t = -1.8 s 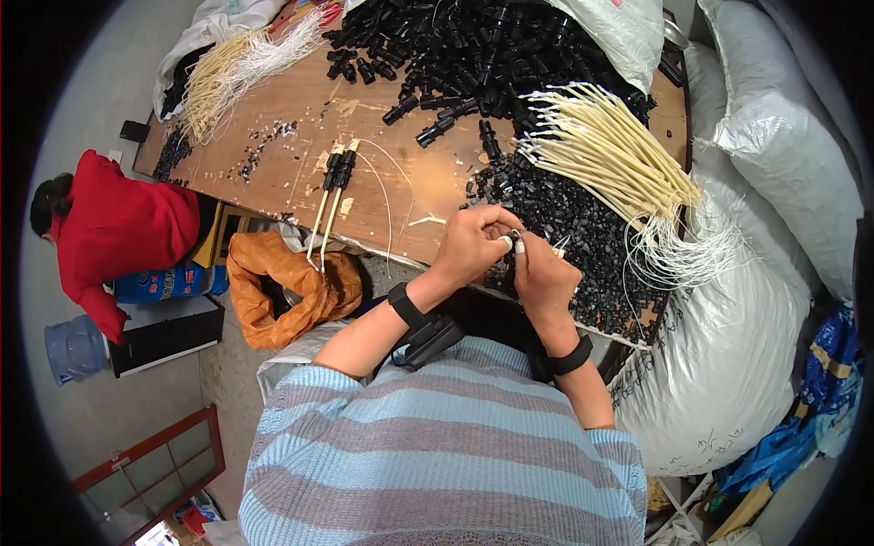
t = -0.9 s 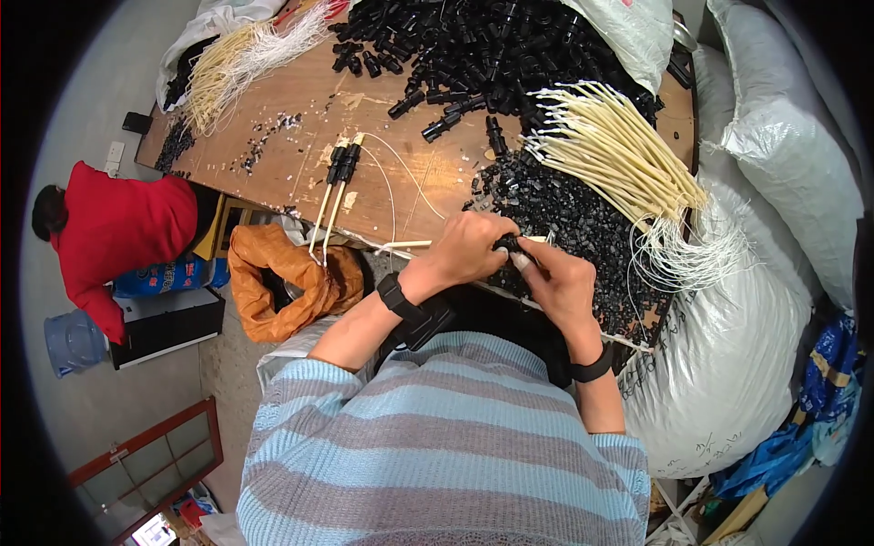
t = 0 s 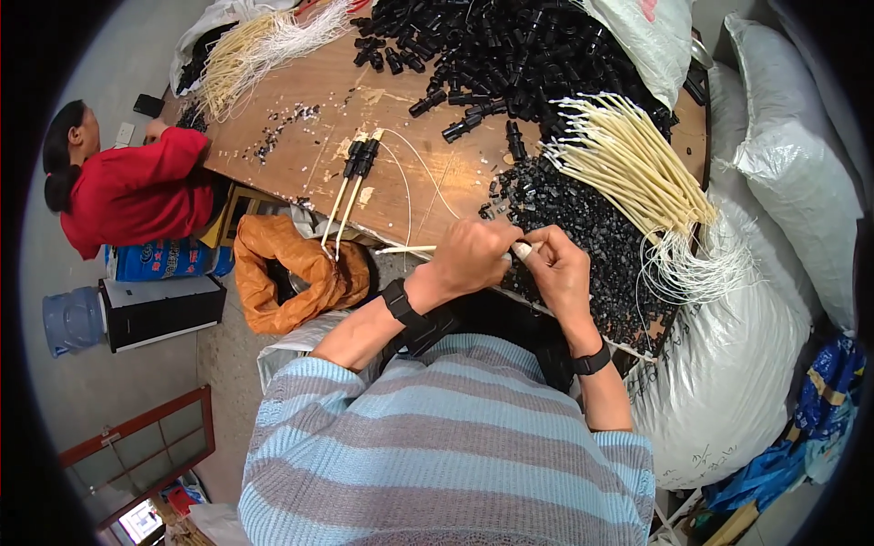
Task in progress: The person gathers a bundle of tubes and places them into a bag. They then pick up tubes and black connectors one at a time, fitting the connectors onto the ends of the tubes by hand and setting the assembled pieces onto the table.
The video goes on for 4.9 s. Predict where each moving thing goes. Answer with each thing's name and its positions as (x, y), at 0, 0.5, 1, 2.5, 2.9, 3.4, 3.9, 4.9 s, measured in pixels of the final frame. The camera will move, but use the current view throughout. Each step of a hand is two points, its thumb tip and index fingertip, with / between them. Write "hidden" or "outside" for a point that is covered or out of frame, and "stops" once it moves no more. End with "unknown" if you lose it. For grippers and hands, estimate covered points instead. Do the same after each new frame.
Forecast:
cream tube with white string: (444, 248) (346, 201) (365, 203) stops
black plastic connector: (507, 250) (387, 157) stops
cream tube with white string: hidden hidden (609, 211) (480, 214) (467, 224) (479, 242) stops
black plastic connector: (462, 127) (462, 127) (464, 151) (499, 203) (499, 221) (517, 248) hidden hidden
left hand: (501, 252)/(512, 237) (394, 166)/(390, 145) (454, 150)/(469, 139) (496, 219)/(497, 213) (483, 230)/(504, 211) (497, 252)/(524, 234) (503, 232)/(508, 224) (516, 231)/(524, 220)
right hand: (520, 248)/(528, 239) (509, 272)/(510, 259) (631, 232)/(636, 231) (560, 255)/(564, 254) (537, 246)/(535, 237) (528, 255)/(525, 242) (523, 258)/(521, 250) (541, 247)/(539, 237)

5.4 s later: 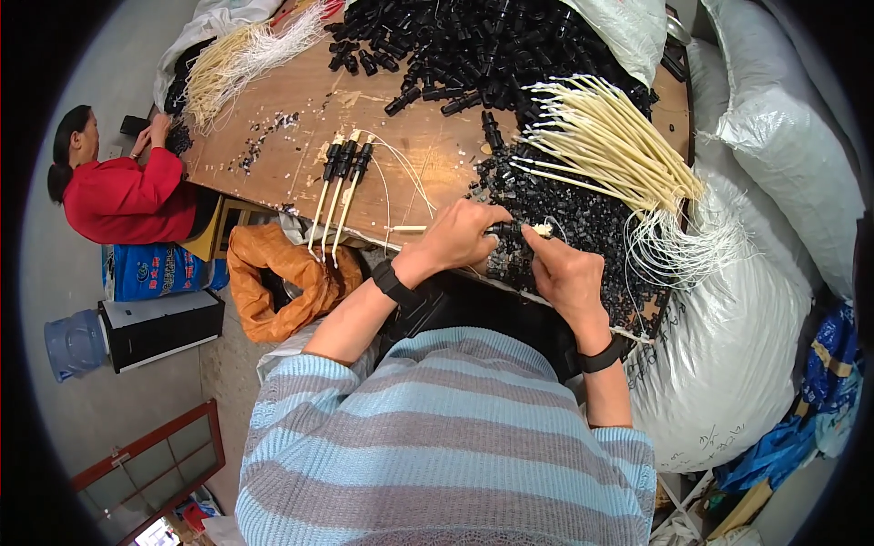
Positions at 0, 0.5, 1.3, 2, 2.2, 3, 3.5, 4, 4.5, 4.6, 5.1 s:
cream tube with white string: (467, 229) (386, 213) (359, 207) stops
black plastic connector: (508, 231) (419, 184) (377, 163) stops
cream tube with white string: hidden hidden (557, 175) (473, 225) (451, 202) (473, 224) (479, 239) (463, 252) stops
black plastic connector: (492, 131) (492, 131) (487, 154) (525, 233) (468, 187) (508, 225) (507, 240) (505, 254) (513, 254) stops
left hand: (489, 235)/(507, 217) (418, 193)/(418, 176) (479, 160)/(490, 143) (520, 242)/(535, 228) (478, 203)/(481, 195) (483, 231)/(510, 213) (493, 231)/(502, 226) (411, 200)/(416, 193) (452, 195)/(460, 182) (450, 188)/(455, 175) (451, 182)/(459, 174)
right hand: (532, 249)/(527, 227) (543, 225)/(547, 213) (586, 217)/(588, 205) (557, 230)/(565, 225) (565, 245)/(567, 236) (526, 236)/(524, 226) (518, 244)/(518, 234) (523, 246)/(521, 242) (530, 246)/(528, 245) stops

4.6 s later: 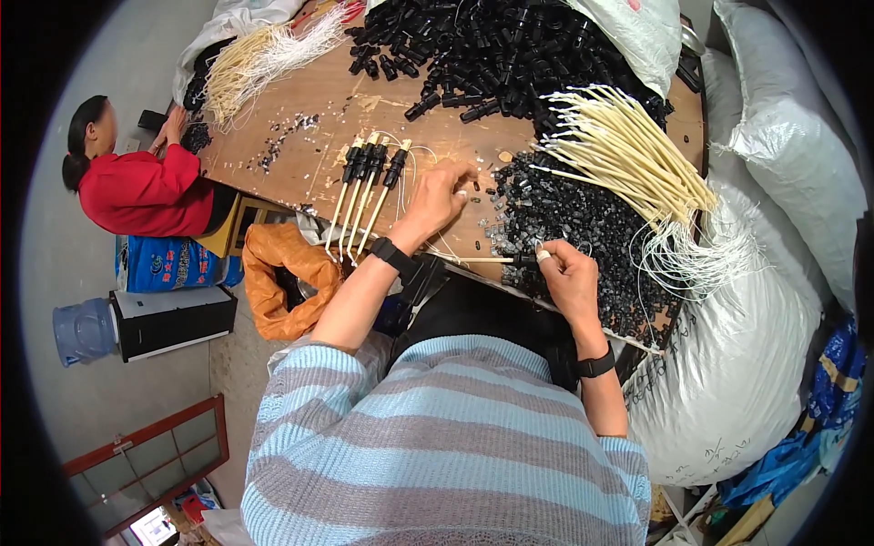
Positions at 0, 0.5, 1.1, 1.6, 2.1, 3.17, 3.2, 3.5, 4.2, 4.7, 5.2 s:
cream tube with white string: (481, 259) (484, 256) (510, 233) (496, 230) (510, 232) hidden hidden hidden (352, 202) stops
black plastic connector: (524, 261) (528, 257) hidden hidden (544, 233) hidden hidden hidden (368, 161) stops
cream tube with white string: hidden hidden hidden hidden hidden hidden hidden (602, 196) (535, 223) (526, 197) (543, 232)
black plastic connector: hidden hidden (422, 106) (422, 106) (422, 106) (437, 119) (437, 119) (441, 122) (475, 180) (435, 180) (485, 210)
left hand: (466, 194)/(472, 181) (467, 188)/(476, 180) (528, 232)/(537, 226) (523, 217)/(530, 206) (531, 241)/(547, 226) (425, 144)/(422, 117) (429, 135)/(426, 109) (442, 134)/(436, 126) (468, 193)/(491, 173) (431, 195)/(447, 174) (484, 206)/(509, 205)
right hand: (543, 253)/(541, 251) (545, 249)/(544, 249) (548, 238)/(548, 228) (544, 242)/(546, 230) (566, 254)/(558, 227) (544, 239)/(549, 226) (564, 229)/(568, 219) (637, 222)/(642, 214) (582, 228)/(582, 218) (557, 226)/(560, 219) (572, 247)/(579, 211)

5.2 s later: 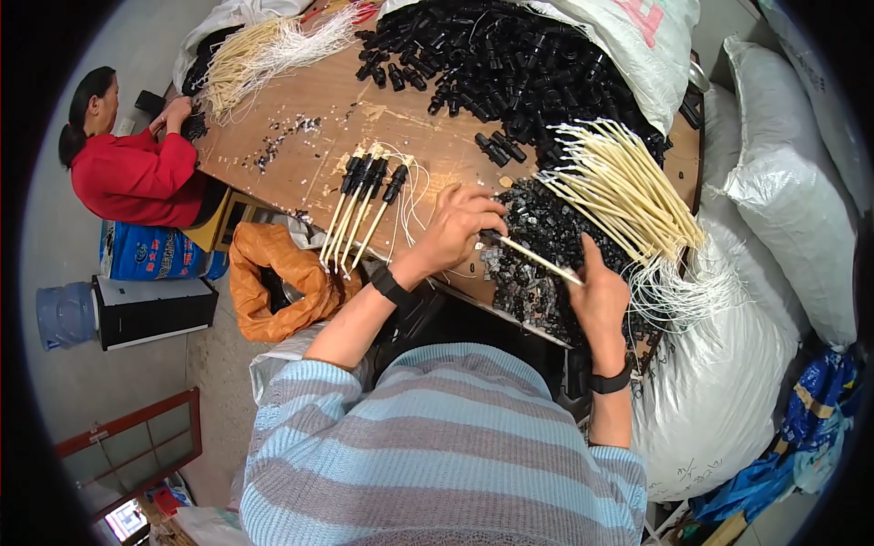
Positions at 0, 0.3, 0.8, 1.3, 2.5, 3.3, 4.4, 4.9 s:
cream tube with white string: (538, 258) (478, 238) (486, 243) (484, 254) (494, 258) (495, 264) (495, 264) (330, 206)
black plastic connector: (488, 235) (506, 234) (503, 238) (520, 259) hidden hidden (517, 264) (371, 174)
left hand: (484, 229)/(509, 231) (501, 253)/(511, 240) (491, 251)/(507, 233) (494, 264)/(521, 251) (521, 255)/(549, 228) (515, 253)/(514, 249) (512, 270)/(523, 251) (372, 180)/(370, 162)
right hand: (564, 275)/(575, 241) (594, 271)/(593, 274) (530, 269)/(531, 261) (528, 270)/(525, 257) (532, 261)/(527, 261) (530, 269)/(532, 265) (536, 278)/(534, 262) (527, 249)/(525, 240)

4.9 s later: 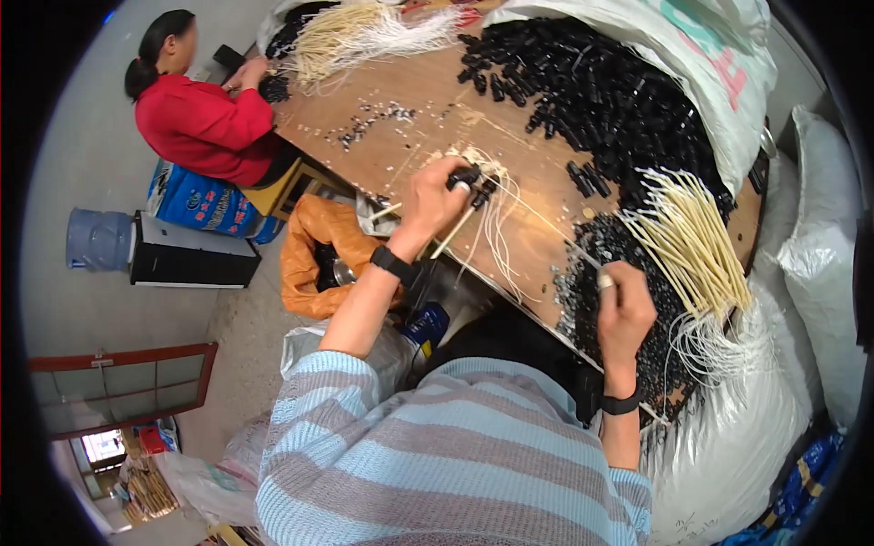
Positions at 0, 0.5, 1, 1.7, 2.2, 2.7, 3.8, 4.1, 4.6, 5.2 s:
black plastic connector: (463, 177) (428, 163) stops
cream tube with white string: hidden hidden (634, 249) (588, 287) (590, 294) (547, 264) (538, 278) (536, 285) (558, 288) (560, 273)
black plastic connector: (580, 179) (580, 179) (572, 206) (556, 237) (562, 253) (574, 253) (576, 295) (581, 298) (588, 302) hidden
left hand: (461, 183)/(462, 166) (541, 199)/(562, 181) (564, 209)/(573, 196) (546, 240)/(565, 238) (557, 257)/(576, 247) (576, 267)/(580, 267) (568, 295)/(594, 283) (570, 293)/(582, 294) (572, 268)/(589, 264) (585, 290)/(591, 285)
right hand: (600, 280)/(600, 271) (661, 287)/(667, 282) (662, 297)/(665, 291) (620, 324)/(624, 316) (613, 328)/(617, 319) (592, 309)/(594, 298) (585, 304)/(588, 293) (584, 306)/(584, 294) (604, 302)/(602, 300) (599, 297)/(601, 290)

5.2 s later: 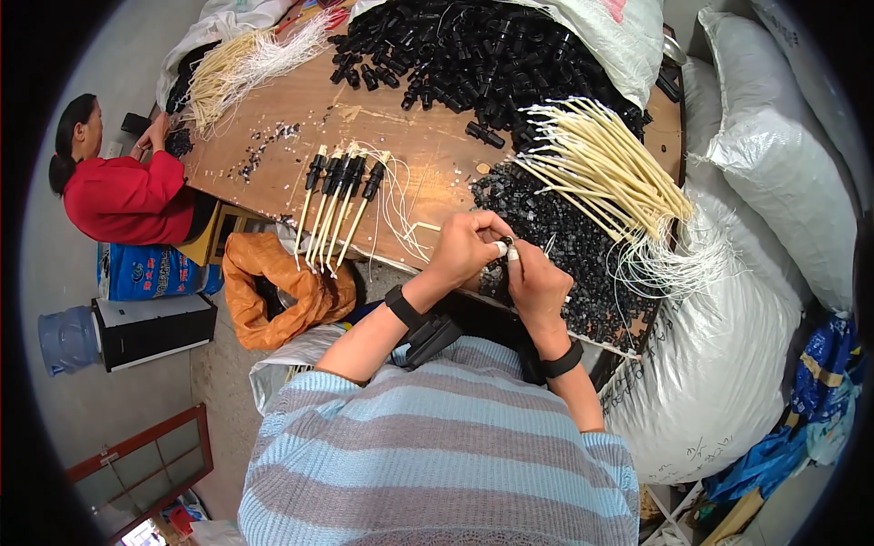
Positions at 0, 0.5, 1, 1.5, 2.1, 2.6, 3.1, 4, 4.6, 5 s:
cream tube with white string: (471, 238) (464, 236) (459, 256) (442, 250) (334, 218) (348, 218) stops
black plastic connector: hidden hidden hidden (495, 252) (356, 170) (364, 178) stops
cream tube with white string: hidden hidden hidden hidden hidden (535, 235) (515, 213) (414, 221) (481, 240) (461, 236)
black plastic connector: (485, 135) (485, 135) (485, 135) (485, 135) (485, 135) (474, 135) (461, 182) (424, 210) (496, 232) (486, 233)
left hand: (500, 247)/(505, 240) (490, 244)/(493, 237) (499, 255)/(512, 238) (489, 258)/(499, 241) (368, 178)/(360, 153) (471, 150)/(469, 144) (458, 190)/(472, 172) (435, 221)/(433, 218) (502, 248)/(510, 234) (468, 242)/(490, 223)
right hand: (515, 250)/(514, 242) (515, 253)/(518, 240) (537, 253)/(531, 238) (518, 268)/(512, 249) (498, 263)/(504, 250) (590, 234)/(595, 228) (554, 250)/(556, 242) (549, 252)/(544, 252) (521, 258)/(519, 240) (520, 253)/(519, 242)

